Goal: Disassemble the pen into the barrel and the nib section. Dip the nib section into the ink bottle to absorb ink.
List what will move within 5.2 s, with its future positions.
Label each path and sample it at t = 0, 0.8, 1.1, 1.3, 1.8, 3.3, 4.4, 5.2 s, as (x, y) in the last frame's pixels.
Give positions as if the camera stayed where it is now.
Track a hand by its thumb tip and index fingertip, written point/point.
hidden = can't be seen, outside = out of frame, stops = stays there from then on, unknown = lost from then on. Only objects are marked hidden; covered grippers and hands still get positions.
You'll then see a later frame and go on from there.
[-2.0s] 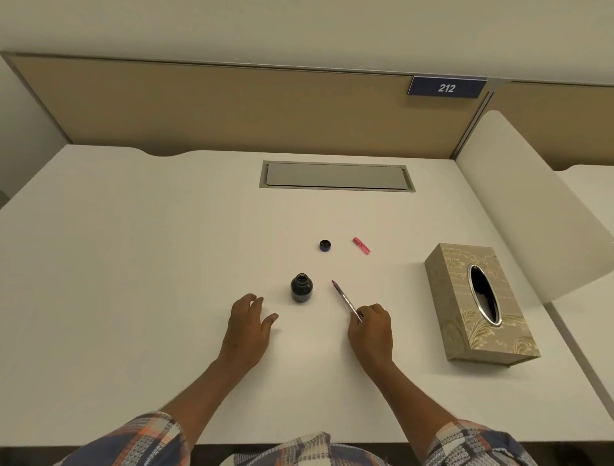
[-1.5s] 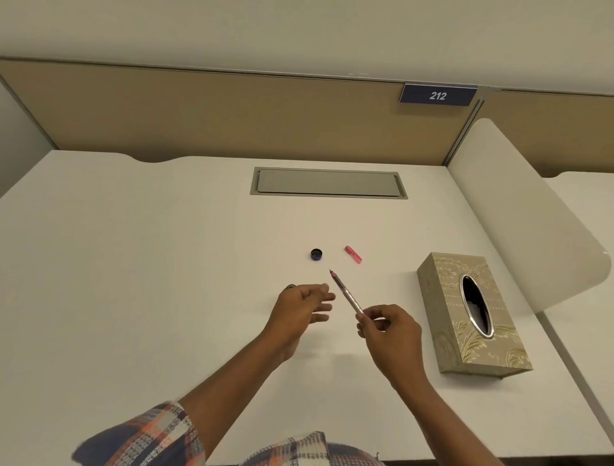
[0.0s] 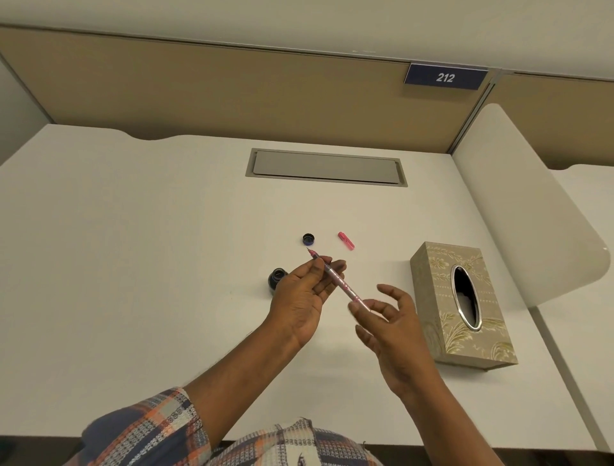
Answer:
pen nib section with red-ended ink converter: (331, 272) (333, 280) (331, 281) (328, 279) (308, 266) (304, 272) (304, 262) (299, 255)
silvery pink pen barrel: (355, 297) (358, 309) (364, 322) (363, 317) (353, 311) (350, 305) hidden (347, 305)
left hand: (321, 264)/(333, 262) (322, 272)/(332, 270) (320, 272)/(331, 270) (313, 268)/(324, 265) (292, 254)/(304, 253) (288, 260)/(300, 260) (290, 254)/(301, 253) (264, 258)/(264, 248)
right hand: (358, 300)/(362, 293) (363, 312)/(359, 313) (364, 309)/(357, 314) (362, 314)/(353, 321) (351, 313)/(349, 310) (343, 311)/(355, 297) (327, 270)/(325, 273) (309, 246)/(307, 253)

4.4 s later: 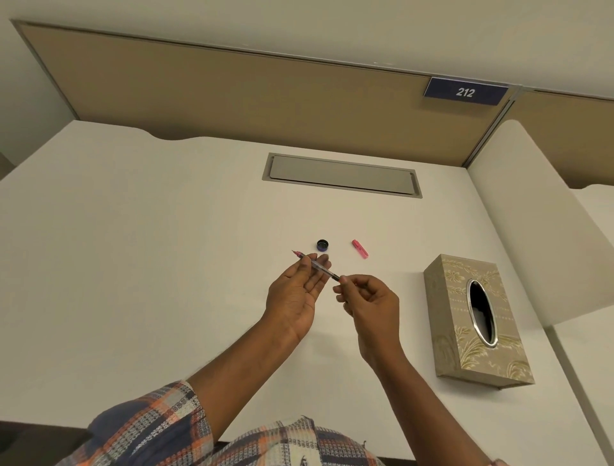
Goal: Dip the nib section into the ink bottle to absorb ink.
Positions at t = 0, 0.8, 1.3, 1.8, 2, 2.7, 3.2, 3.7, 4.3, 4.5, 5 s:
pen nib section with red-ended ink converter: (322, 268) (317, 260) (296, 264) (291, 270) (292, 270) (292, 272) (295, 268) stops
left hand: (309, 259)/(320, 258) (282, 261)/(283, 252) (290, 264)/(295, 259) (290, 266)/(296, 259) (292, 266)/(298, 261) stops
right hand: (346, 277)/(343, 280) (328, 252)/(326, 259) (303, 250)/(303, 254) (301, 249)/(295, 255) (302, 250)/(296, 256) (301, 254)/(297, 255) (313, 239)/(306, 237) (303, 247)/(298, 247) stops

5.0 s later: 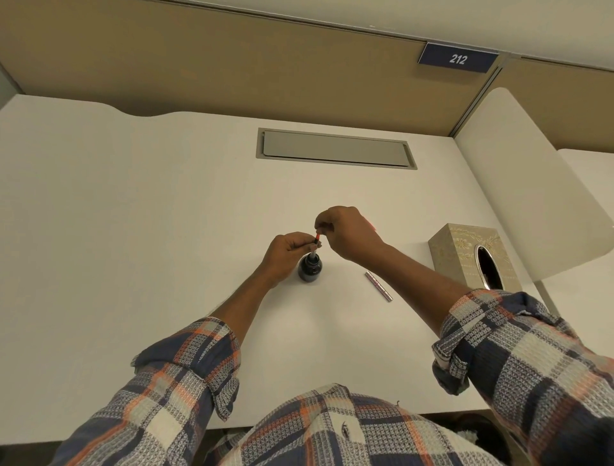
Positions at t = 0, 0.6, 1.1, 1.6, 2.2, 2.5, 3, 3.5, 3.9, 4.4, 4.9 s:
right hand: (328, 225)/(321, 230) (323, 231)/(324, 238) (318, 232)/(319, 233) (320, 232)/(327, 242) (319, 232)/(323, 238) (317, 233)/(319, 232) (316, 234)/(323, 239) (317, 234)/(323, 241) (320, 234)/(318, 238) stops

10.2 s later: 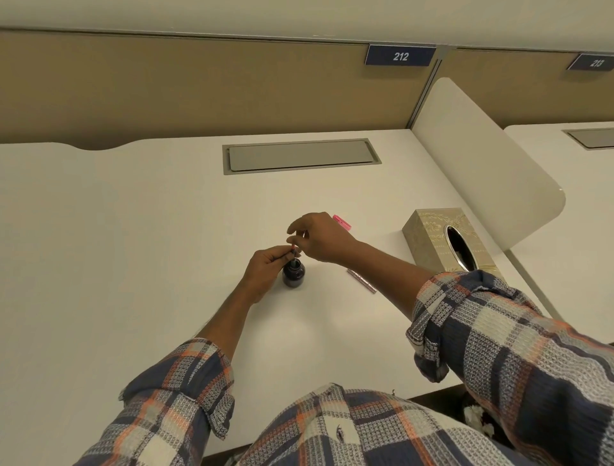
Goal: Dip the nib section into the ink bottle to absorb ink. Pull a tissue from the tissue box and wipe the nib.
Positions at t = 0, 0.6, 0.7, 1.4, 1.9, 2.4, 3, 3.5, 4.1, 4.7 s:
pen nib section with red-ended ink converter: (294, 256) (294, 256) (294, 255) (294, 255) (299, 254) (306, 249) (316, 245) (326, 242) (350, 232) (361, 228)
left hand: (291, 255)/(299, 250) (291, 256)/(299, 252) (291, 255)/(300, 251) (292, 257)/(298, 247) (250, 253)/(255, 251) (249, 294)/(253, 300) (287, 336)/(288, 340) (324, 318)/(329, 322) (352, 235)/(351, 230) (360, 226)/(362, 226)
right hand: (293, 238)/(292, 239) (291, 239)/(293, 242) (294, 239)/(293, 242) (296, 239)/(296, 246) (303, 231)/(304, 235) (317, 229)/(316, 238) (334, 228)/(331, 237) (351, 233)/(348, 238) (373, 241)/(368, 244) (468, 238)/(464, 237)

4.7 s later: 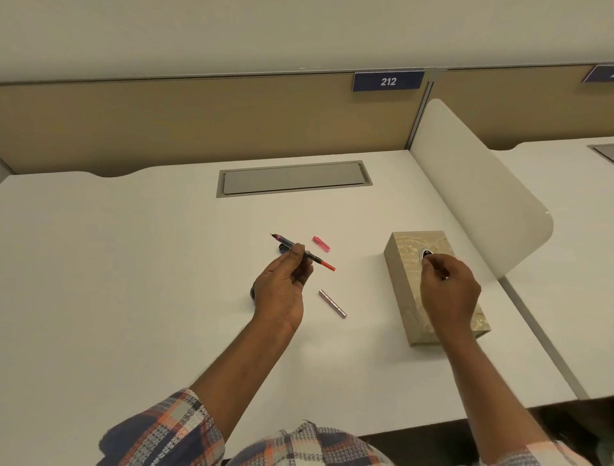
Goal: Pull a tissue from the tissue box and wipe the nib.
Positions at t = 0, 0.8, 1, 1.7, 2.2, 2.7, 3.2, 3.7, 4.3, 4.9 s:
pen nib section with red-ended ink converter: (303, 252) (324, 249) (324, 251) (323, 251) (331, 260) (338, 268) (340, 277) (339, 293) (359, 292) (372, 296)
white tissue: hidden hidden hidden (439, 285) (439, 285) hidden hidden hidden (456, 255) (438, 267)
left hand: (302, 250)/(305, 250) (324, 245)/(322, 243) (323, 248)/(321, 247) (322, 248)/(321, 246) (327, 257)/(328, 256) (333, 265)/(339, 264) (336, 272)/(338, 272) (334, 289)/(341, 289) (357, 288)/(360, 288) (371, 291)/(371, 292)
right hand: (426, 264)/(423, 263) (438, 283)/(432, 279) (438, 287)/(433, 288) (446, 275)/(441, 282) (441, 287)/(437, 284) (441, 289)/(436, 291) (442, 287)/(438, 285) (434, 271)/(430, 274) (474, 241)/(476, 240) (447, 253)/(439, 244)

